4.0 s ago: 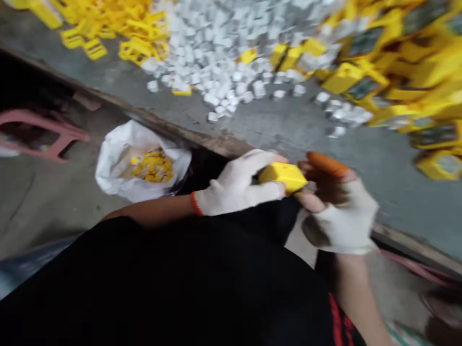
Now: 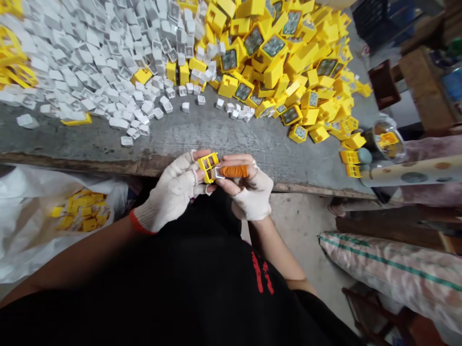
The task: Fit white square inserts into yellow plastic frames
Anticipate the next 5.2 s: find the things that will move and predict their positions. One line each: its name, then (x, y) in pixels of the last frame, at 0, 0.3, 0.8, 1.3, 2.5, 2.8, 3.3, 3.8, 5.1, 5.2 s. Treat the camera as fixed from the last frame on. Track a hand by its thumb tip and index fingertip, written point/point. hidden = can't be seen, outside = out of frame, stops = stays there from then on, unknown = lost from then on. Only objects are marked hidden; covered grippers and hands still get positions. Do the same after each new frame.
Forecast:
yellow four-slot frame: (209, 167) (205, 171) (189, 154) (193, 158) (176, 148) (180, 147) (170, 152) (178, 160) (187, 159) (188, 158)
white square insert: (218, 173) (214, 175) (193, 160) (197, 164) (181, 154) (185, 153) (176, 157) (183, 166) (191, 165) (192, 163)
white square insert: hidden hidden (220, 104) (206, 142) (181, 144) (183, 143) (173, 148) (182, 156) (191, 155) (192, 154)
white square insert: (201, 99) (201, 99) (201, 99) (201, 99) (201, 99) (190, 120) (162, 155) (171, 162) (181, 160) (182, 159)
white square insert: (186, 107) (186, 107) (186, 107) (186, 107) (186, 107) (186, 107) (186, 107) (193, 128) (183, 152) (183, 151)
left hand: (214, 170)/(208, 156) (202, 171)/(202, 158) (185, 146)/(187, 148) (185, 150)/(194, 151) (171, 139)/(177, 144) (173, 144)/(175, 141) (163, 147)/(167, 148) (171, 154)/(175, 154) (182, 152)/(187, 152) (183, 153)/(188, 153)
right hand: (217, 181)/(217, 178) (215, 183)/(211, 178) (222, 112)/(223, 105) (206, 143)/(206, 142) (211, 106)/(203, 98) (189, 125)/(189, 125) (198, 120)/(187, 113) (192, 121)/(195, 124) (232, 90)/(227, 75) (231, 92)/(226, 78)

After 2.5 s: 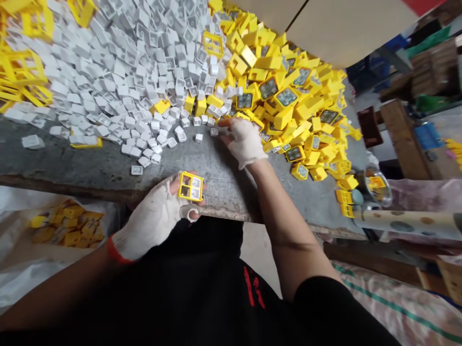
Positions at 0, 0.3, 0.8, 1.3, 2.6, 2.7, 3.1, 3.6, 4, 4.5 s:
yellow four-slot frame: (191, 186) (195, 184) (184, 189) (191, 197) (200, 197) (201, 197) (206, 208) (211, 213) (211, 217) (211, 223)
yellow plastic housing: hidden hidden hidden hidden hidden hidden (240, 179) (232, 193) (226, 214) (225, 222)
white square insert: (196, 193) (199, 190) (189, 195) (196, 204) (203, 203) (205, 202) (209, 215) (215, 220) hidden hidden
white square insert: (196, 183) (198, 180) (187, 185) (195, 193) (205, 193) (206, 193) (212, 204) (215, 210) hidden hidden
white square insert: (214, 132) (207, 158) (178, 196) (185, 203) (197, 202) (198, 203) (203, 216) (208, 223) hidden hidden
white square insert: (199, 137) (199, 137) (199, 137) (204, 155) (197, 190) (198, 191) (204, 201) (208, 209) hidden hidden
left hand: (188, 177)/(192, 182) (188, 181)/(190, 177) (178, 184)/(181, 184) (184, 190)/(188, 190) (196, 190)/(201, 188) (198, 191)/(201, 190) (199, 199)/(207, 200) (205, 206)/(212, 196) (211, 211)/(215, 206) (216, 223)/(217, 204)
right hand: (224, 137)/(216, 128) (205, 161)/(203, 158) (211, 152)/(201, 143) (204, 150)/(205, 151) (244, 124)/(241, 110) (243, 126)/(239, 112) (245, 172)/(233, 170) (225, 206)/(225, 177) (218, 231)/(217, 200) (216, 237)/(212, 211)

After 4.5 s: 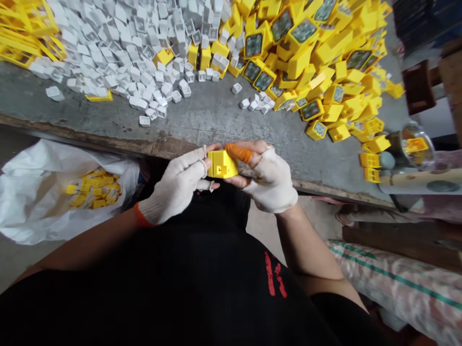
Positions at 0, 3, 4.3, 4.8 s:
yellow four-slot frame: (372, 175) hidden (212, 133) (213, 135)
left hand: (216, 160)/(218, 148) (232, 155)/(222, 150) (214, 130)/(204, 131) (211, 129)/(208, 132)

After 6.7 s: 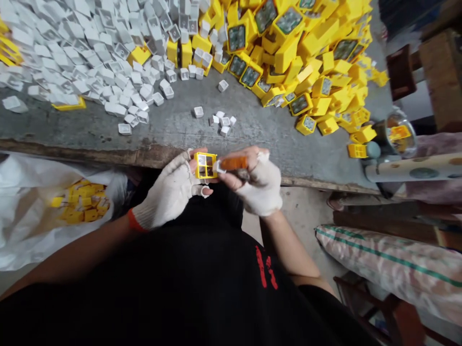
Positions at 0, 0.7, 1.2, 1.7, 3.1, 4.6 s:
yellow four-slot frame: (206, 165) (199, 161) (198, 162) (198, 162) (191, 151) (218, 169)
white square insert: (203, 161) (193, 156) (193, 157) (193, 157) (191, 145) hidden
white square insert: (219, 167) (203, 165) (202, 168) (202, 167) (193, 155) hidden
white square insert: (224, 131) (222, 132) (219, 138) (219, 145) (188, 152) hidden
left hand: (202, 158)/(204, 155) (194, 152)/(192, 153) stops
right hand: (217, 168)/(216, 163) (224, 137)/(222, 134) (219, 144)/(219, 136) (215, 146)/(220, 135) (200, 166)/(198, 156) (231, 186)/(230, 154)

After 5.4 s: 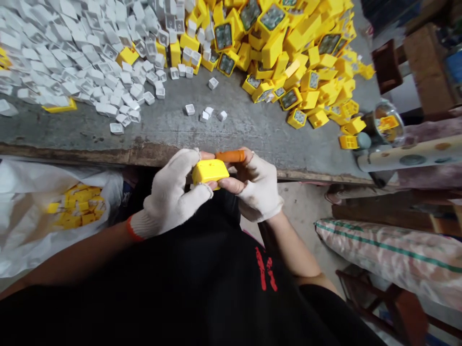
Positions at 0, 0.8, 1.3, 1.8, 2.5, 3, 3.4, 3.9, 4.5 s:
yellow four-slot frame: hidden hidden hidden (340, 102) (181, 160) (198, 157) (185, 153) (175, 151) (176, 150)
white square insert: (222, 115) (222, 115) (222, 115) (222, 115) (214, 134) (205, 151) (190, 148) (180, 146) (181, 145)
white square insert: (209, 111) (209, 111) (209, 111) (209, 111) (209, 111) (209, 111) (209, 111) (209, 111) (187, 159)

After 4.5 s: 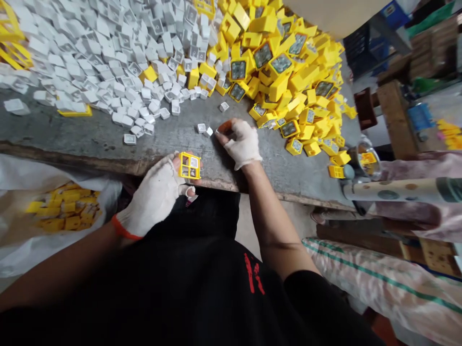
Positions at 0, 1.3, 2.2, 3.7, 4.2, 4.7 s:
yellow four-slot frame: (190, 166) (198, 176) (194, 171) (210, 177) (213, 183) (217, 190)
yellow plastic housing: hidden hidden hidden (250, 153) (227, 182) (232, 189)
white square insert: (195, 162) hidden (199, 164) (215, 174) hidden hidden
white square insert: (194, 173) hidden (195, 175) (209, 180) hidden hidden
white square insert: (209, 132) hidden (190, 168) (205, 170) hidden hidden
white square insert: (201, 128) (201, 128) (193, 177) (205, 181) hidden hidden
left hand: (186, 154)/(186, 158) (189, 168)/(191, 164) (200, 164)/(193, 157) (206, 167)/(211, 166) (213, 177)/(216, 170) (224, 186)/(224, 178)
right hand: (215, 137)/(217, 134) (196, 172)/(191, 164) (196, 177)/(199, 175) (250, 164)/(243, 143) (220, 200)/(217, 165) (228, 208)/(224, 173)

